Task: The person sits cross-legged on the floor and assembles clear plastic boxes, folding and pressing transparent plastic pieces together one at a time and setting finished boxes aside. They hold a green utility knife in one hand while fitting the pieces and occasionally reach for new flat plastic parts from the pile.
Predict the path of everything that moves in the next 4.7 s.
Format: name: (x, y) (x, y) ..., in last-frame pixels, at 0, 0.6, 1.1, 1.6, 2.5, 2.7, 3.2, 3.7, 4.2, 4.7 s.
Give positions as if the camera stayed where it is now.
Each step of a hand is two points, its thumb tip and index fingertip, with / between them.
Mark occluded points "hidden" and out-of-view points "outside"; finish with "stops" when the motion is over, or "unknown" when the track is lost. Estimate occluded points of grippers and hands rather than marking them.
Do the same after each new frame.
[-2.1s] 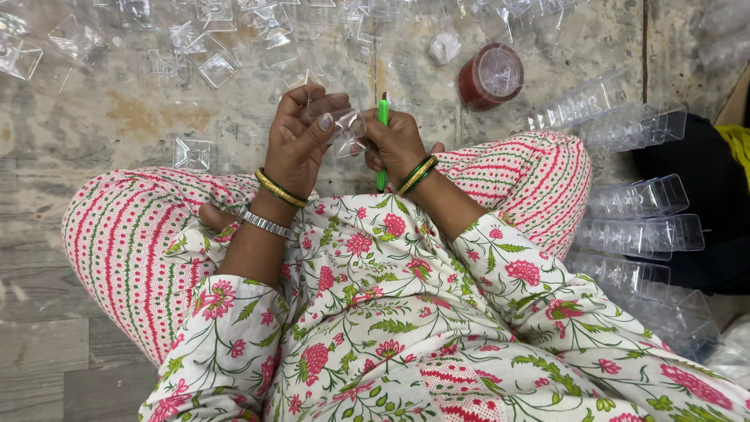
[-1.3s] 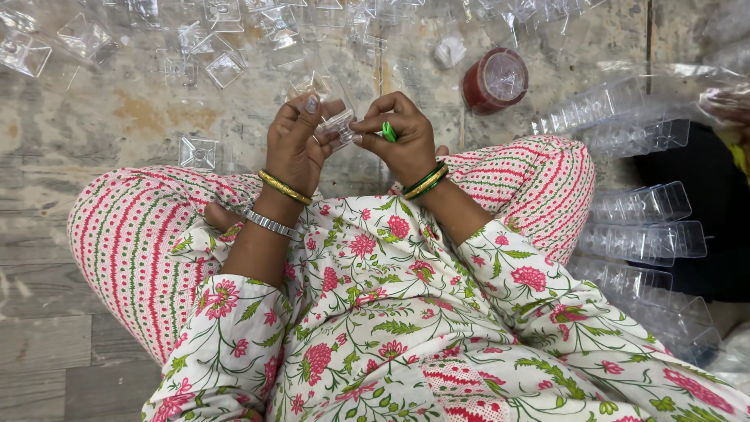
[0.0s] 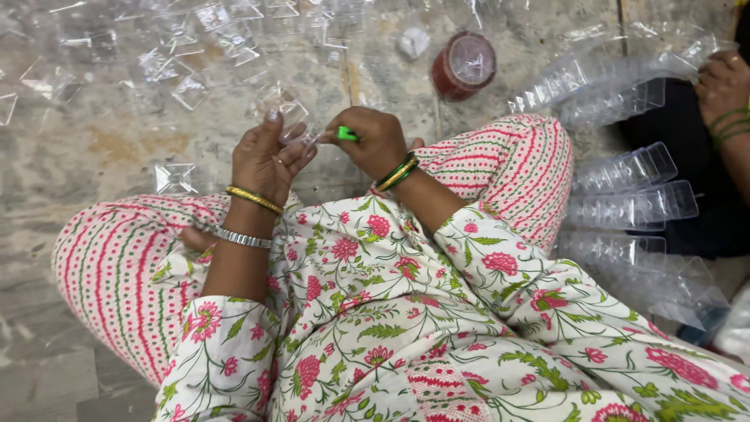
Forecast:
green utility knife: (349, 136) (344, 122) (347, 112) (353, 105) (346, 113) (353, 104) (341, 120) (343, 105) (298, 99) (318, 113)
clear plastic box: (285, 115) (272, 88) (272, 88) (272, 88) (272, 88) (272, 88) (272, 88) (272, 88) (272, 88) (280, 101)
left hand: (270, 111)/(282, 121) (308, 127)/(302, 112) (289, 121)/(290, 127) (278, 113)/(286, 120) (279, 123)/(290, 132) (280, 124)/(291, 129) (277, 121)/(285, 127) (253, 111)/(264, 125) (232, 103)/(226, 105) (235, 101)/(238, 103)
right hand: (326, 141)/(334, 132) (322, 132)/(320, 120) (322, 112)/(318, 101) (330, 115)/(323, 104) (325, 119)/(319, 112) (327, 115)/(322, 107) (330, 119)/(316, 111) (335, 105)/(328, 95) (304, 95)/(280, 75) (285, 104)/(282, 97)

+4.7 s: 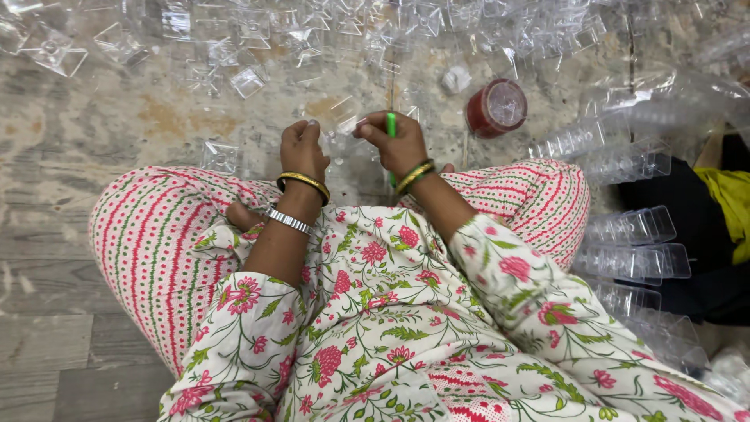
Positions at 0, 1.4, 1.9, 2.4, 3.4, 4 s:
green utility knife: (391, 143) (415, 148) (412, 144) (407, 152) (410, 161) (404, 147)
clear plastic box: (340, 123) (355, 141) (358, 150) (360, 144) stops
left hand: (315, 119)/(313, 120) (336, 118)/(339, 138) (353, 128)/(355, 132) (339, 114)/(360, 134) (351, 130)/(353, 114) (354, 135)/(356, 122)
right hand: (364, 129)/(362, 123) (385, 143)/(380, 134) (386, 144)/(382, 134) (370, 160)/(383, 108) (384, 147)/(389, 144) (388, 149)/(391, 150)

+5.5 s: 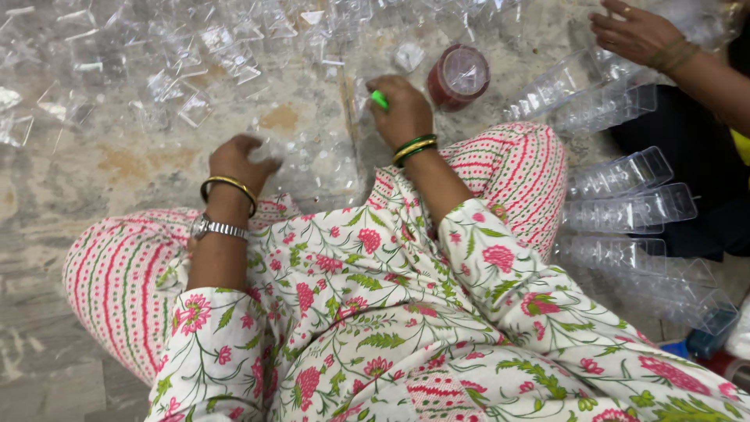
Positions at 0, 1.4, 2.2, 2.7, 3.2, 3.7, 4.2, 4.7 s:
green utility knife: (380, 101) (354, 133) (352, 146) (331, 138) hidden hidden hidden (331, 162)
clear plastic box: (272, 150) (305, 136) (294, 164) (291, 174) (288, 175) (298, 178) (286, 159) (279, 154)
left hand: (280, 162)/(257, 141) (285, 145)/(287, 146) (239, 126)/(305, 151) (236, 125)/(310, 169) (233, 125)/(300, 174) (257, 125)/(307, 179) (230, 124)/(284, 162) (231, 128)/(275, 150)
right hand: (371, 103)/(371, 87) (323, 140)/(329, 134) (321, 169)/(315, 147) (333, 125)/(319, 139) (320, 161)/(327, 171) (322, 146)/(329, 153) (323, 161)/(328, 173) (300, 160)/(309, 163)

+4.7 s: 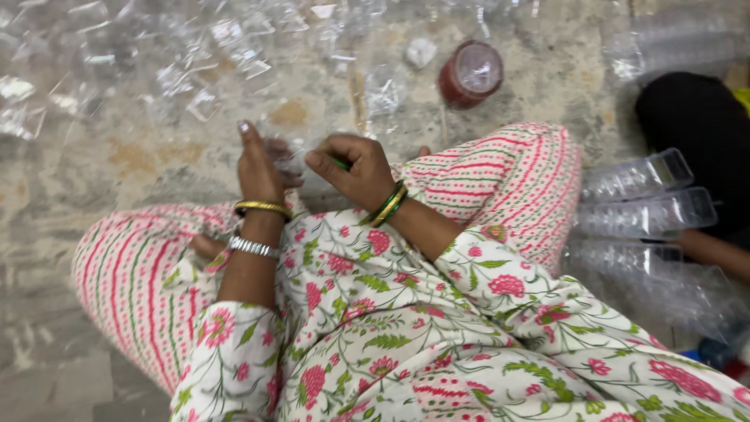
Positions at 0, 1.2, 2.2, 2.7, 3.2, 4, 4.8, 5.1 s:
green utility knife: (340, 162) (409, 43) (356, 169) (354, 161) (365, 128) (442, 49) (417, 91) (386, 115)
clear plastic box: (287, 152) (389, 76) hidden hidden hidden hidden hidden hidden
clear plastic box: hidden (172, 83) (312, 150) (317, 144) (320, 154) (405, 61) hidden hidden
clear plastic box: hidden hidden hidden hidden hidden hidden (266, 112) (287, 133)
left hand: (238, 125)/(283, 148) (236, 121)/(194, 77) (291, 144)/(290, 130) (313, 161)/(308, 118) (322, 168)/(306, 113) (276, 138)/(238, 85) (286, 133)/(249, 107) (265, 119)/(280, 130)
right hand: (308, 159)/(317, 162) (414, 78)/(395, 65) (335, 151)/(328, 133) (337, 143)/(335, 123) (337, 137)/(333, 143) (420, 64)/(421, 61) (405, 73)/(408, 77) (364, 104)/(362, 99)

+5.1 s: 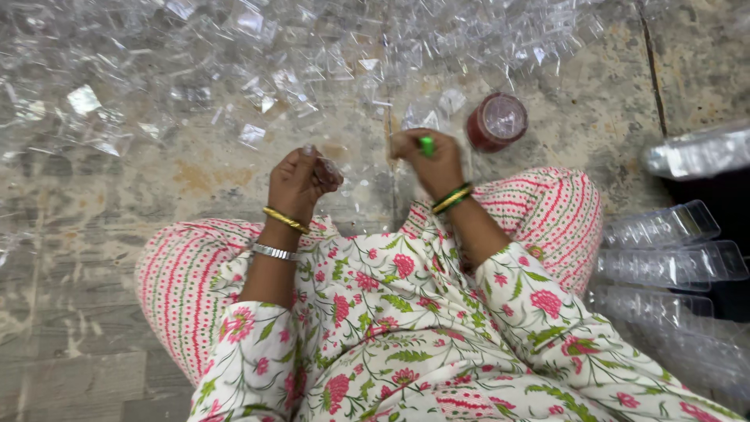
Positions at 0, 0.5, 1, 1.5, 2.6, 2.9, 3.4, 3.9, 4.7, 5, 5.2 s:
green utility knife: (427, 147) (413, 169) (392, 186) (459, 125) (451, 149) (407, 162) stops
clear plastic box: (328, 162) (356, 155) (342, 157) (447, 102) hidden hidden hidden hidden hidden hidden hidden
stack of clear plastic boxes: (418, 121) (418, 121) (418, 121) (418, 121) (418, 121) (423, 126) (399, 148) (379, 178) (369, 170) (432, 107) (481, 120)
left hand: (311, 148)/(321, 159) (321, 159)/(335, 167) (314, 160)/(317, 166) (321, 154)/(332, 150) (320, 163)/(326, 159) (322, 169)/(327, 163) (361, 192)/(334, 156) (374, 214)/(364, 153) (357, 223)/(318, 150) (346, 207)/(300, 144) (338, 193)/(294, 143)
right hand: (399, 141)/(398, 136) (380, 170)/(375, 159) (370, 164)/(361, 163) (450, 112)/(454, 105) (436, 133)/(478, 92) (410, 157)/(446, 92) (403, 167)/(409, 124) (389, 202)/(377, 164) (375, 205)/(376, 130) (418, 141)/(462, 85) unknown

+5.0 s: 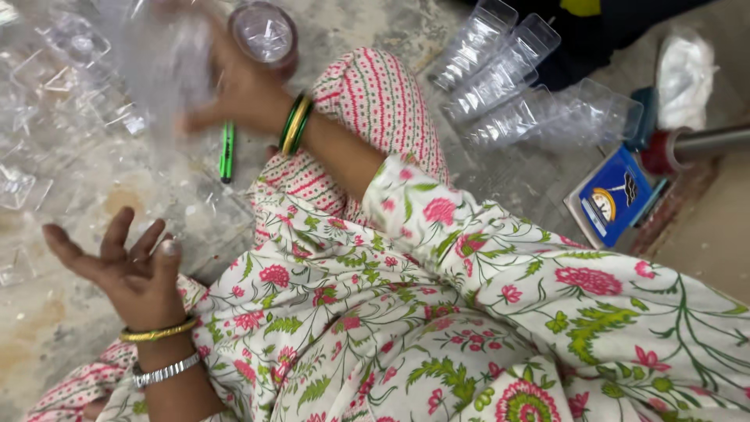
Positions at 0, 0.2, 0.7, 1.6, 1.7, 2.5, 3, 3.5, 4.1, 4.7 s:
green utility knife: (227, 147) (227, 147) (227, 147) (227, 147) (227, 147) (227, 147) (227, 147) (227, 147) (214, 126) (189, 152)
stack of clear plastic boxes: (178, 73) (245, 47) outside outside stops
left hand: (186, 242)/(67, 228) (165, 237)/(60, 232) (172, 228)/(72, 221) (144, 249)/(91, 229) (68, 260)/(4, 241) outside outside outside outside outside

